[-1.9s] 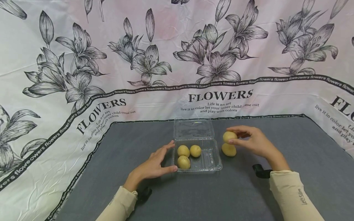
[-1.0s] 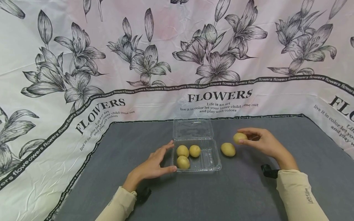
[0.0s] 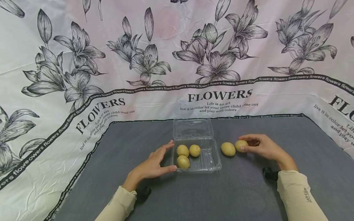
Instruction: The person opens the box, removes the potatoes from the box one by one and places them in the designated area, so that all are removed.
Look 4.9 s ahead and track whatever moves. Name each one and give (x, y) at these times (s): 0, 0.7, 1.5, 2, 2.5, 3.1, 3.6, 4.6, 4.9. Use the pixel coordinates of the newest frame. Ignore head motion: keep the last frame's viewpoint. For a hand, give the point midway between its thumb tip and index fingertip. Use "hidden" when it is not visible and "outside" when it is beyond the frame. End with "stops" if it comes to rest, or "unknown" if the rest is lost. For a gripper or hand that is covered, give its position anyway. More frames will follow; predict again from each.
right hand: (242, 143) (241, 146) (241, 146) (240, 139) (235, 135) (222, 136) (212, 141) (200, 147) (198, 148)

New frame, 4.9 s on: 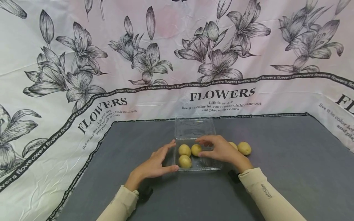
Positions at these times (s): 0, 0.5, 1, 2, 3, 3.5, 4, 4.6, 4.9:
small yellow potato: (196, 150) (196, 150) (196, 153) (196, 155) (196, 154) (197, 152) (198, 150) (203, 146) (207, 144)
right hand: (200, 148) (198, 150) (196, 154) (195, 155) (197, 153) (197, 152) (198, 150) (204, 146) (207, 143)

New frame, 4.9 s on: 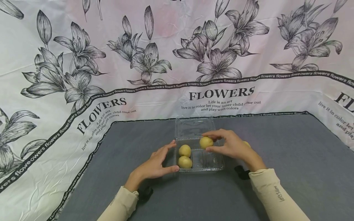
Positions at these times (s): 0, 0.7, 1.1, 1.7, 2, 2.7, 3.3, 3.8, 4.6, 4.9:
small yellow potato: (206, 143) (216, 137) (221, 135) (231, 133) (233, 133) (238, 136) (247, 138) (256, 141) (256, 146) (256, 146)
right hand: (207, 143) (215, 137) (221, 134) (231, 132) (233, 132) (237, 134) (246, 137) (256, 138) (258, 143) (258, 143)

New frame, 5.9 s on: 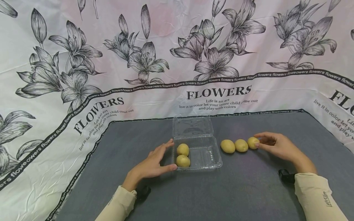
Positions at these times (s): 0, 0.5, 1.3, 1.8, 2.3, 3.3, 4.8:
right hand: (256, 140) (257, 140) (249, 135) (228, 135) (210, 141) (189, 152) (184, 159)

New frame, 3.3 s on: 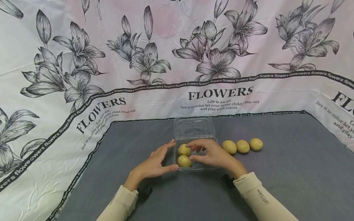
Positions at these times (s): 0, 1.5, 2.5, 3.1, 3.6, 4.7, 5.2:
small yellow potato: (184, 161) (184, 161) (184, 162) (184, 160) (186, 158) (194, 153) (197, 151)
right hand: (191, 152) (185, 160) (184, 160) (184, 157) (186, 156) (194, 152) (199, 150)

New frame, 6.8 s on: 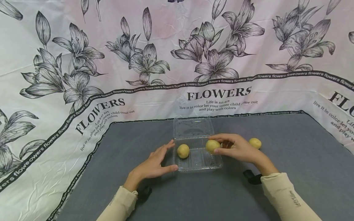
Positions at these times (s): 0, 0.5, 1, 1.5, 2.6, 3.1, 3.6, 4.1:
small yellow potato: (213, 147) (222, 146) (231, 149) (234, 154) (235, 159) stops
right hand: (214, 145) (222, 145) (231, 147) (234, 153) (235, 157) (235, 156) (236, 155) (240, 148)

